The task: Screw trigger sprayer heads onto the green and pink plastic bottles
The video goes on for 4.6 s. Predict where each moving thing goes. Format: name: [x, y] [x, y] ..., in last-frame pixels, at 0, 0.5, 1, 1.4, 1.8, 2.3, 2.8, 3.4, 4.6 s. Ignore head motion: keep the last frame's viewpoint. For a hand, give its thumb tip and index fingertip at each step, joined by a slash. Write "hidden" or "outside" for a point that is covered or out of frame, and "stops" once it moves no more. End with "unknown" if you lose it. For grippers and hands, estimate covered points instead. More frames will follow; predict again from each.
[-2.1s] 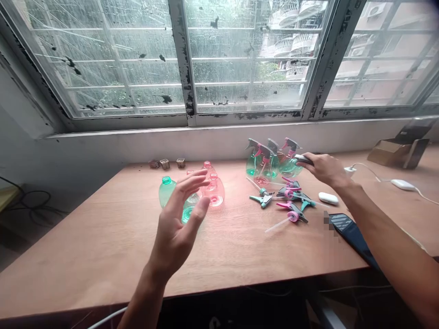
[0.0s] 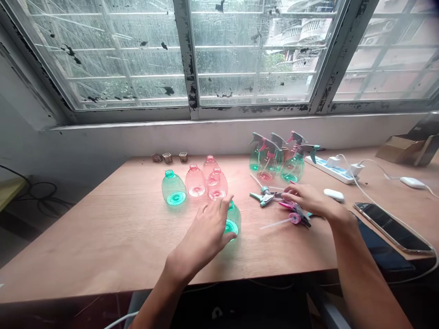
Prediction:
green plastic bottle: [231, 219] [215, 211] [200, 204] stops
pink plastic bottle: [217, 184] [220, 185] [235, 201] [245, 216] [237, 207] [228, 202] [189, 201] hidden hidden
pink and grey trigger sprayer head: [292, 197] [291, 197] [297, 182] [306, 155] [367, 142] [324, 150] [271, 174] [277, 177] [304, 206]
left hand: [230, 230]/[235, 198] [228, 193]/[218, 164] [239, 186]/[239, 186] [254, 231]/[241, 196] [241, 227]/[234, 191] [238, 227]/[221, 180] [195, 204]/[170, 168] [215, 239]/[161, 173] unknown

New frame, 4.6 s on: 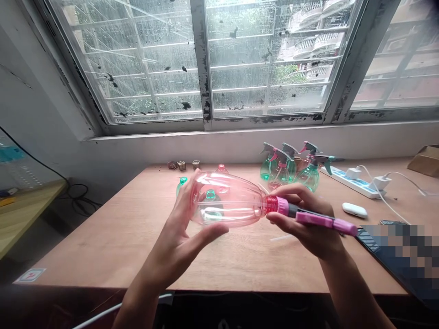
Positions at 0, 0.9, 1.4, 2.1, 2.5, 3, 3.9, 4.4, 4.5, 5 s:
pink plastic bottle: hidden [228, 199] [228, 198] [230, 192] [227, 198] [226, 198] [228, 191] [227, 189] [225, 193] [230, 186]
pink and grey trigger sprayer head: [307, 216] [303, 212] [300, 203] [303, 204] [300, 214] [299, 214] [302, 210] [294, 206] [292, 212] [298, 202]
right hand: [265, 215]/[272, 202] [261, 217]/[269, 203] [261, 212]/[268, 204] [262, 209]/[271, 198] [261, 215]/[269, 199] [260, 221]/[267, 203] [262, 213]/[268, 198] [257, 213]/[264, 199] [257, 217]/[263, 199] [260, 207]/[266, 194]

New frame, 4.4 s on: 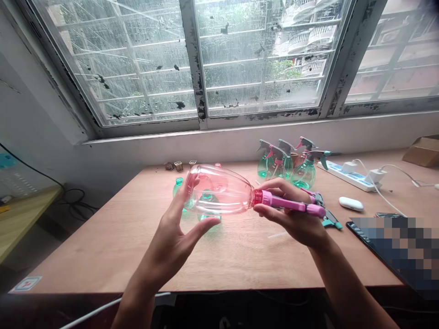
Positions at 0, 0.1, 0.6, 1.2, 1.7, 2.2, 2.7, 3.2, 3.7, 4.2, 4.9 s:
pink plastic bottle: [220, 189] [219, 194] [224, 186] [221, 186] [223, 188] [225, 188] [224, 190] [225, 191] [225, 186] stops
pink and grey trigger sprayer head: [288, 204] [286, 210] [292, 199] [291, 205] [298, 202] [299, 204] [306, 202] [307, 204] [307, 202] [307, 199] [303, 206]
right hand: [252, 212]/[258, 198] [252, 216]/[257, 198] [255, 206]/[261, 192] [253, 210]/[261, 191] [258, 211]/[264, 194] [260, 209]/[266, 192] [262, 211]/[268, 194] [261, 211]/[270, 195] [261, 210]/[269, 194] [263, 207]/[269, 195] [259, 214]/[268, 196]

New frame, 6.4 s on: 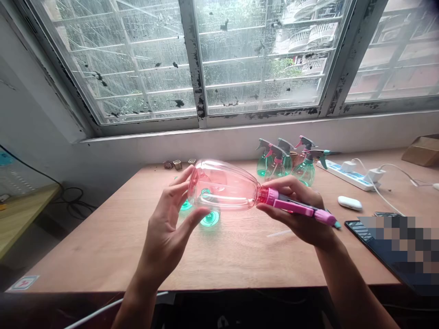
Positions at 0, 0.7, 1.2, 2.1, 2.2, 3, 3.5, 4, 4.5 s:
pink and grey trigger sprayer head: [296, 206] [308, 204] [301, 215] [298, 207] [293, 211] [297, 203] [293, 211] [301, 206] [300, 205]
left hand: [207, 207]/[197, 187] [209, 212]/[195, 192] [207, 209]/[189, 186] [211, 216]/[192, 178] [208, 212]/[190, 182] [212, 213]/[191, 174] [206, 208]/[191, 177] [213, 210]/[194, 173] [208, 206]/[190, 174]

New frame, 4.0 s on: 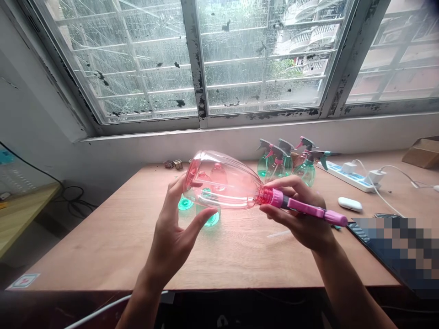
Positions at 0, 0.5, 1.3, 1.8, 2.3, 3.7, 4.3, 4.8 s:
pink and grey trigger sprayer head: [303, 207] [301, 205] [304, 201] [301, 205] [298, 204] [303, 196] [304, 199] [293, 202]
right hand: [257, 211]/[267, 194] [256, 210]/[266, 195] [257, 210]/[266, 194] [255, 214]/[265, 196] [255, 213]/[263, 196] [261, 200]/[265, 191] [260, 205]/[265, 195] [254, 212]/[261, 199]

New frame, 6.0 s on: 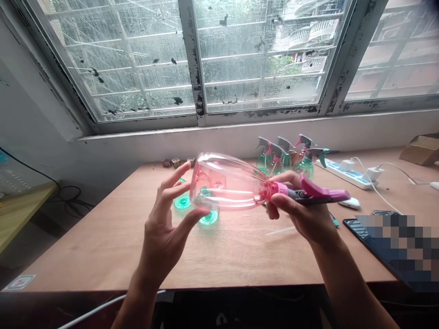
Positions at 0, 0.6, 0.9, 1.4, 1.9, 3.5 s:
pink plastic bottle: [228, 182] [228, 182] [226, 185] [229, 183] [223, 189] hidden
pink and grey trigger sprayer head: [308, 192] [306, 192] [301, 198] [305, 188] [303, 212] hidden
left hand: [206, 206]/[197, 188] [210, 209]/[199, 185] [216, 214]/[199, 182] [215, 213]/[199, 184] [205, 207]/[197, 186] [234, 270]/[235, 275]
right hand: [263, 199]/[266, 192] [265, 197]/[267, 194] [258, 205]/[266, 196] [269, 195]/[270, 195] [255, 219]/[265, 198] unknown

